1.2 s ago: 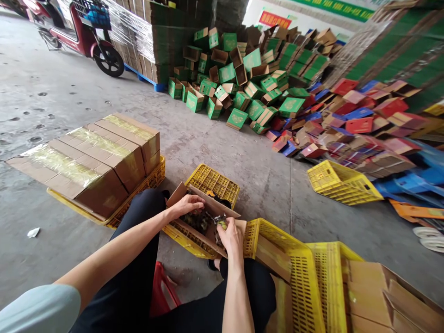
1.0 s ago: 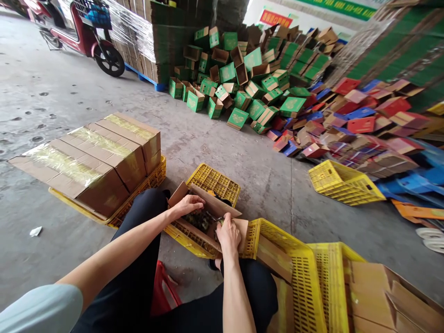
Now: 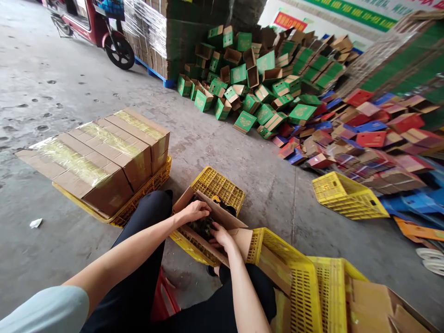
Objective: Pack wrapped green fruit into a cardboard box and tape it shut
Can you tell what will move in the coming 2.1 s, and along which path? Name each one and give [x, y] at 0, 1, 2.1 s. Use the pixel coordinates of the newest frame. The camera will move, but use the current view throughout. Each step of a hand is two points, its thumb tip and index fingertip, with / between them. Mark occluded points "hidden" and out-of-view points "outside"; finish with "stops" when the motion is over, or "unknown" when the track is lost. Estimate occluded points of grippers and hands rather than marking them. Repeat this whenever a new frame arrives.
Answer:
plastic-wrapped green fruit: hidden [217, 223] [223, 235]
left hand: [209, 214]/[211, 212] [216, 233]/[217, 222] [203, 225]/[210, 215]
right hand: [212, 227]/[209, 226] [225, 223]/[224, 227] [232, 230]/[230, 226]

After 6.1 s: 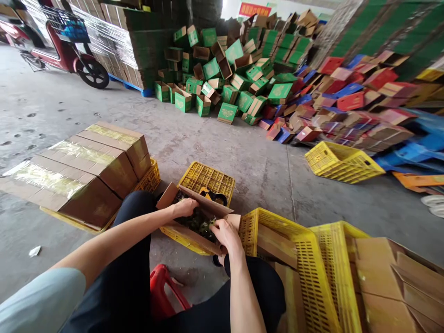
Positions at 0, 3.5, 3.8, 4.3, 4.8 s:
plastic-wrapped green fruit: [212, 228] [207, 218] [207, 216] [199, 213] [195, 209]
left hand: [192, 209]/[200, 208] [186, 213]/[192, 212] [187, 212]/[193, 212] [197, 201]/[195, 203] [197, 203]/[201, 200]
right hand: [213, 225]/[214, 231] [207, 206]/[207, 208] [206, 208]/[206, 209] [196, 214]/[201, 205] [201, 210]/[200, 205]

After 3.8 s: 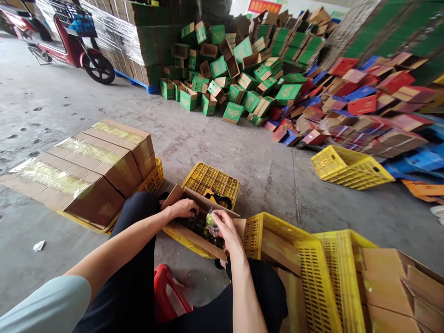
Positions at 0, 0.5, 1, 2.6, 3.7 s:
plastic-wrapped green fruit: [212, 223] [204, 219] [200, 216] [209, 218] [206, 215]
left hand: [191, 216]/[196, 217] [202, 207]/[199, 209] [203, 210]/[206, 206] [190, 211]/[193, 212] [194, 212]/[196, 204]
right hand: [211, 215]/[211, 215] [201, 221]/[206, 211] [206, 216]/[205, 211] [211, 214]/[208, 213] [208, 212]/[204, 211]

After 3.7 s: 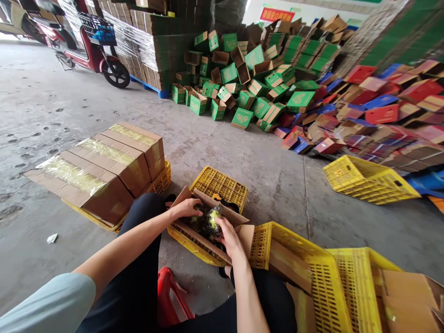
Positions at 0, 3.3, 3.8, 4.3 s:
left hand: [202, 215]/[204, 208] [198, 231]/[193, 228] [197, 232]/[194, 230] [198, 229]/[202, 222]
right hand: [217, 217]/[213, 215] [211, 221]/[203, 209] [199, 212]/[193, 212] [221, 223]/[216, 218]

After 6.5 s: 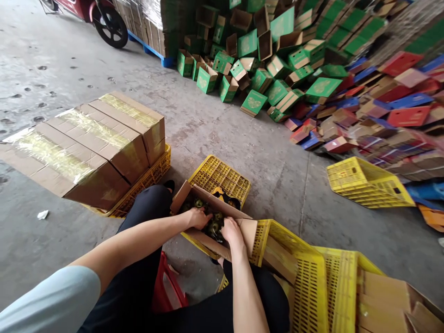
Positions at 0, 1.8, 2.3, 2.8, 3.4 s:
right hand: [229, 227]/[221, 222] [222, 225]/[220, 222] [227, 224]/[222, 216] [214, 220]/[207, 207] [211, 221]/[204, 209]

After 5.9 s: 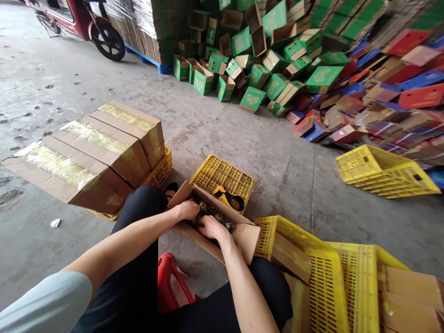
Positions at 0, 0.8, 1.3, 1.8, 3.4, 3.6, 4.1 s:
left hand: [193, 213]/[194, 215] [195, 210]/[206, 208] [193, 214]/[206, 209] [197, 206]/[209, 201] [181, 204]/[188, 183] stops
right hand: [199, 228]/[194, 230] [226, 221]/[216, 212] [230, 228]/[220, 222] [226, 225]/[220, 220] [191, 223]/[186, 214] [191, 223]/[185, 213] [218, 223]/[212, 214]

